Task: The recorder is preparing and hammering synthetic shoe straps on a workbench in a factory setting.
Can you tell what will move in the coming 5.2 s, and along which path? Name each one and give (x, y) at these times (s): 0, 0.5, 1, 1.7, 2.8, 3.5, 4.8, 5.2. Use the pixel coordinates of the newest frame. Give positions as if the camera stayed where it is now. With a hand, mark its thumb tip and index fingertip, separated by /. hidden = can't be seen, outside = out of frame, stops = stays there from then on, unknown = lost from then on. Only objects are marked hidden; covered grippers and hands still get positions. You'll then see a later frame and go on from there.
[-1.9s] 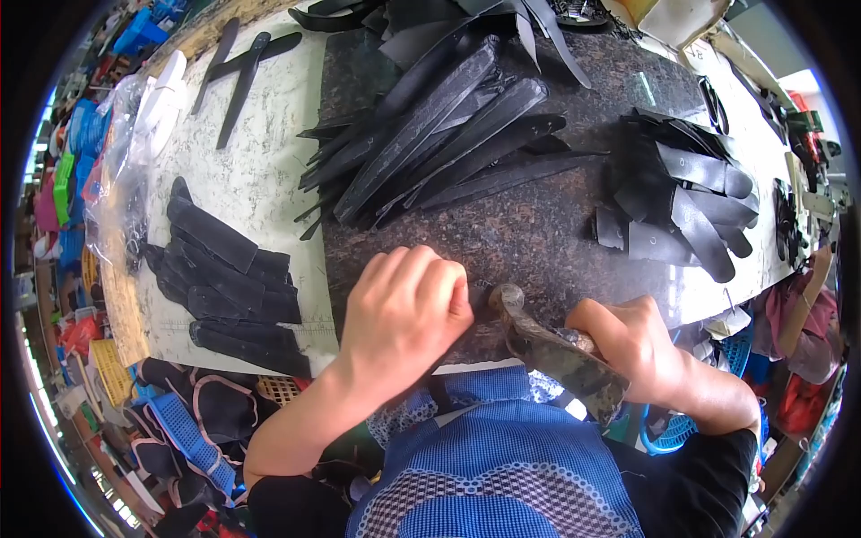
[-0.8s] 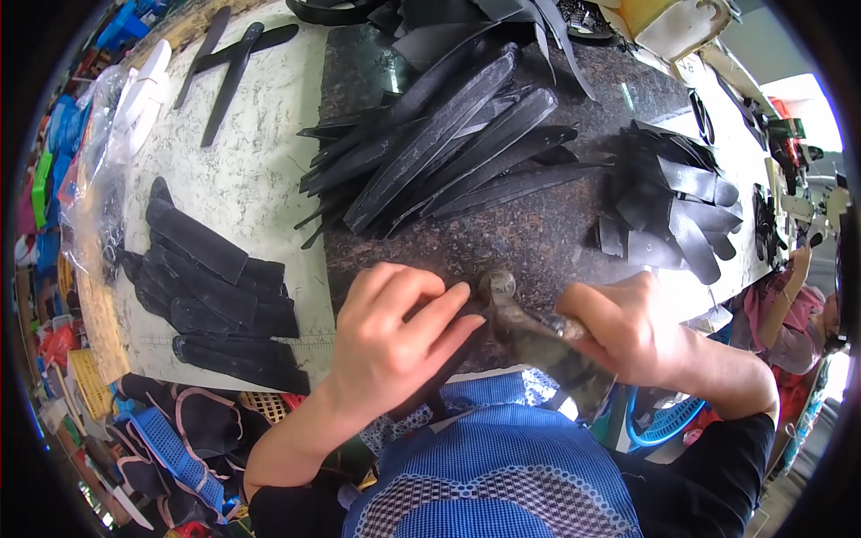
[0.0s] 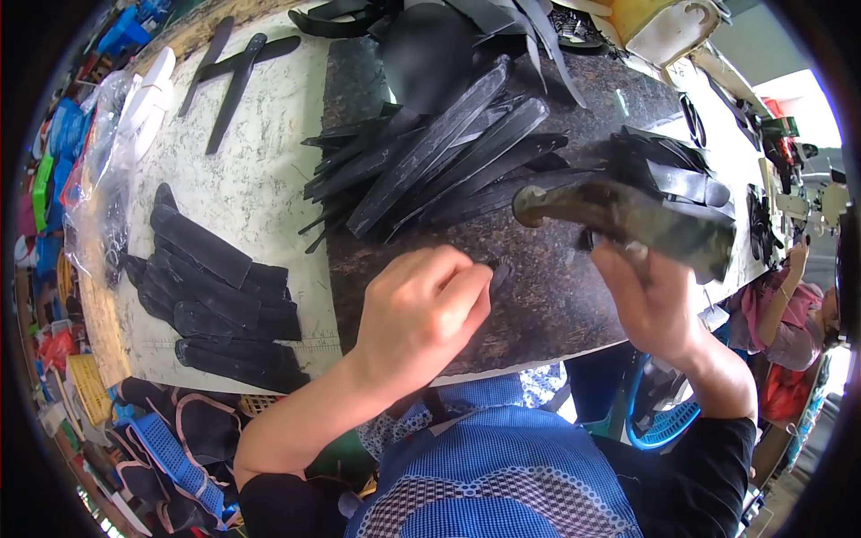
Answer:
metal hammer with wooden handle: (626, 226) (571, 303) (541, 340) (598, 239) (519, 348) (505, 366) hidden (508, 217)
black folded shoe strap: (471, 307) (475, 306) (473, 312) (499, 269) (486, 285) (484, 293) hidden hidden
left hand: (473, 288)/(480, 280) (474, 305)/(487, 283) (457, 322)/(467, 304) (466, 315)/(480, 282) (429, 365)/(426, 350) (425, 374)/(419, 370) (441, 253)/(429, 256) (418, 317)/(406, 326)
right hand: (594, 265)/(585, 229) (573, 309)/(579, 287) (549, 339)/(564, 321) (564, 277)/(575, 257) (532, 341)/(526, 326) (504, 357)/(511, 343) (549, 216)/(547, 232) (534, 249)/(542, 252)

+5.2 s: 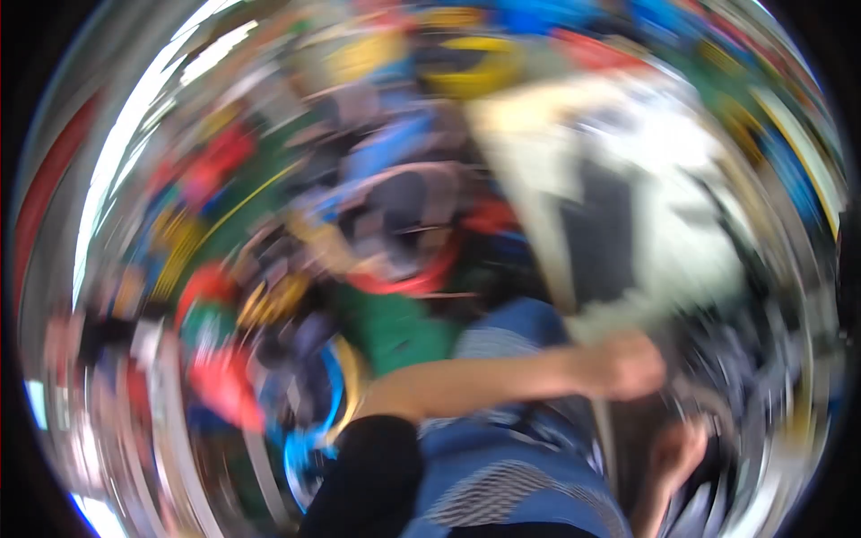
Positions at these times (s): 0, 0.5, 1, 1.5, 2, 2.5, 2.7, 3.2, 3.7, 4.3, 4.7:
metal hammer with wooden handle: (700, 410) outside (687, 510) (748, 493) stops
white and blue notebook: hidden hidden outside outside outside hidden hidden (613, 147) (562, 108) (600, 128) (600, 128)
pile of narrow black strips: (709, 374) (709, 374) (719, 362) (722, 355) stops
left hand: (649, 383)/(646, 378) (678, 389)/(728, 389) (688, 336)/(729, 366) (671, 379)/(711, 390) (682, 390)/(669, 378) (652, 425)/(657, 426) (627, 502)/(658, 500) (615, 179)/(612, 167) (555, 117)/(544, 112) (522, 117)/(516, 102) (731, 387)/(755, 386)
right hand: (690, 428)/(678, 439) outside (664, 512)/(676, 527) (740, 497)/(738, 502) outside unknown

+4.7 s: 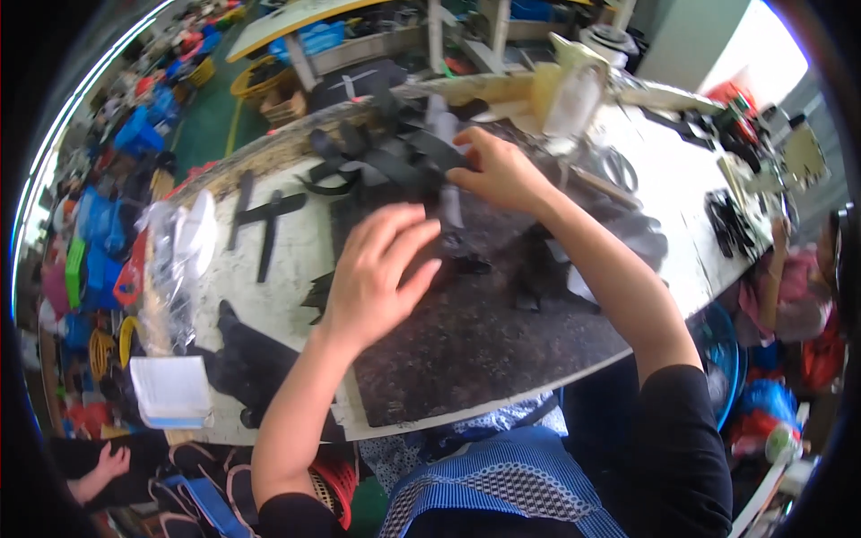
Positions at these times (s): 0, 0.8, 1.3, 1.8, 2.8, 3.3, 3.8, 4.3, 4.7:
stack of wide black straps: (585, 258) (597, 198) (587, 211) (610, 215) stops
grey strap with cross seam: hidden hidden hidden (429, 147) (435, 372) (409, 340) (415, 333) (444, 315) (444, 315)
grey round-ended strap: hidden hidden hidden (449, 148) (495, 370) (535, 336) (449, 409) (418, 385) (407, 404)
left hand: (419, 267)/(422, 231) (406, 244)/(408, 216) (436, 220)/(432, 204) (462, 216)/(442, 207) (397, 387)/(384, 399) (359, 376)/(341, 388) (354, 364)/(346, 367) (445, 421)/(434, 395) (453, 426)/(441, 402)
right hand: (454, 182)/(463, 141) (597, 218)/(601, 175) (561, 256)/(558, 176) (515, 197)/(494, 183) (546, 352)/(536, 356) (595, 327)/(592, 334) (510, 379)/(501, 390) (492, 331)/(496, 316) (358, 358)/(349, 350)

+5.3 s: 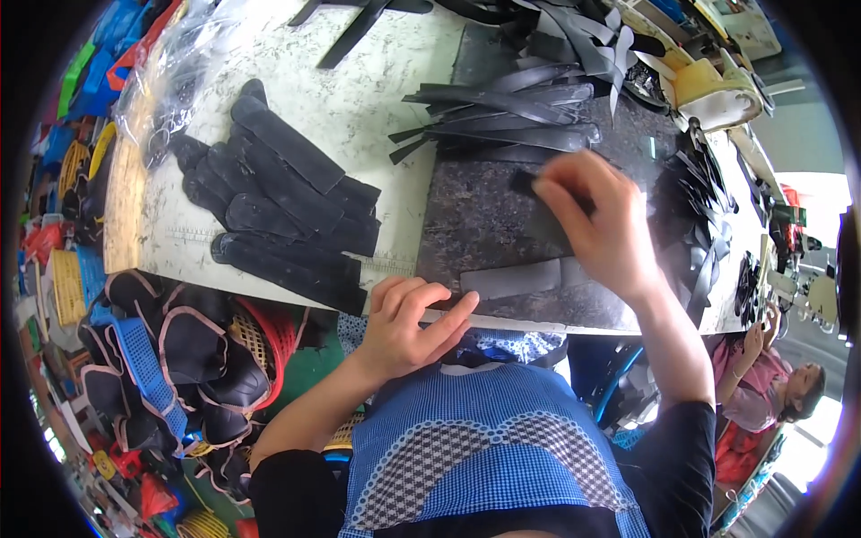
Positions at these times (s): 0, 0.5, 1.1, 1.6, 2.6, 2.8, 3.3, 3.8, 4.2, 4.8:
grey strap with cross seam: (538, 222) (538, 222) (538, 222) (538, 222) (538, 222) (555, 252) (528, 229) stops
grey round-ended strap: (531, 277) (531, 277) (531, 277) (523, 272) (558, 275) (550, 279) stops
narrow black strip: hidden (479, 136) (529, 293) (501, 287) (550, 279) stops
grey round-ended strap: hidden hidden hidden hidden hidden hidden hidden hidden (568, 17) (595, 1)
left hand: (460, 319)/(477, 301) (468, 294)/(473, 267) (462, 332)/(467, 315) (457, 325)/(475, 307) (502, 258)/(511, 243) (517, 257)/(535, 252) (506, 171)/(520, 152) (541, 59)/(511, 31) (554, 25)/(551, 3) (548, 31)/(549, 15)
right hand: (540, 197)/(551, 188) (486, 145)/(494, 129) (531, 300)/(534, 293) (483, 288)/(498, 281) (584, 265)/(614, 277) (656, 179)/(661, 193) (573, 56)/(589, 36) (569, 38)/(581, 13) (573, 51)/(592, 36) outside

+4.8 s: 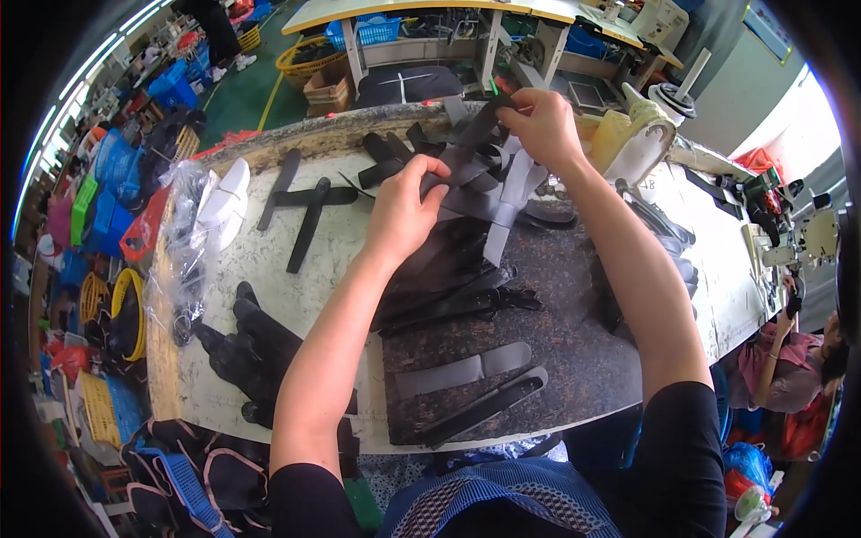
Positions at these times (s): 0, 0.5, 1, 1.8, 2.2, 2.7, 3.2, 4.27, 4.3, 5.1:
grey round-ended strap: (474, 134) (561, 86) (582, 107) (497, 90) (447, 82) (472, 382) (484, 395) stops
grey round-ended strap: hidden hidden hidden hidden hidden hidden hidden (434, 186) (435, 186) (468, 175)
left hand: (442, 188)/(439, 173) (423, 217)/(417, 203) (555, 137)/(536, 116) (496, 92)/(480, 104) (415, 68)/(426, 84) (434, 407)/(431, 406) (416, 408)/(394, 410) (430, 215)/(425, 170) (429, 215)/(426, 170) (413, 214)/(422, 194)
right hand: (501, 112)/(507, 107) (588, 84)/(581, 84) (609, 112)/(602, 102) (500, 150)/(524, 135) (523, 149)/(541, 114) (522, 372)/(525, 366) (566, 295)/(576, 288) (442, 204)/(450, 192) (442, 203)/(450, 192) (508, 153)/(501, 161)

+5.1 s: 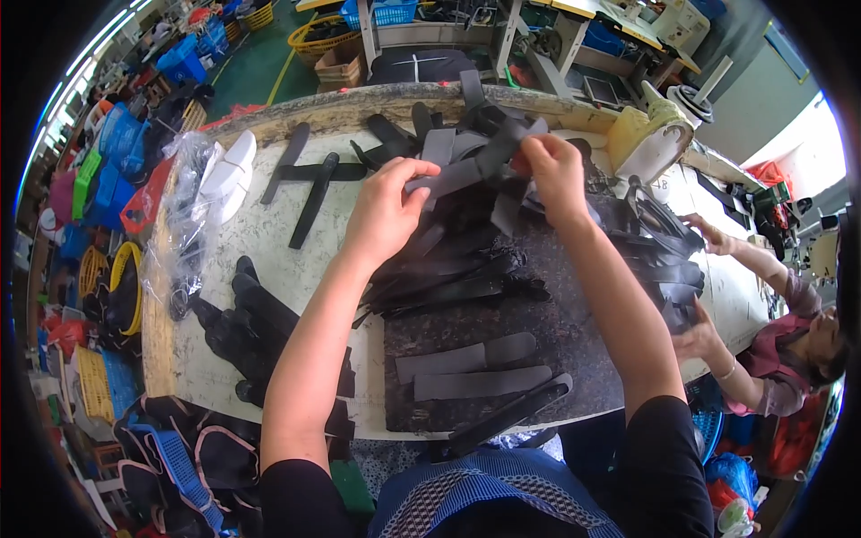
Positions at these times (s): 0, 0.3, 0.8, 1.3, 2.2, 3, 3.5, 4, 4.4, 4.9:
grey round-ended strap: (484, 159) (600, 147) (585, 152) (558, 147) (615, 181) (483, 318) (497, 333) (508, 334) stops
narrow black strip: hidden hidden hidden hidden hidden hidden hidden (437, 287) (563, 355) (457, 389)
left hand: (425, 193)/(436, 175) (400, 201)/(410, 184) (550, 205)/(547, 182) (517, 196)/(506, 193) (505, 177)/(520, 174) (461, 324)/(448, 309) (463, 406)/(468, 394) (378, 302)/(390, 296) (443, 427)/(445, 413) (448, 432)/(449, 409)
right hand: (526, 139)/(518, 148) (634, 144)/(622, 143) (604, 154)/(591, 147) (585, 157)/(569, 138) (662, 177)/(649, 152) (514, 325)/(508, 290) (521, 324)/(526, 316) (447, 301)/(439, 270) (567, 351)/(565, 354) (459, 395)/(466, 391)

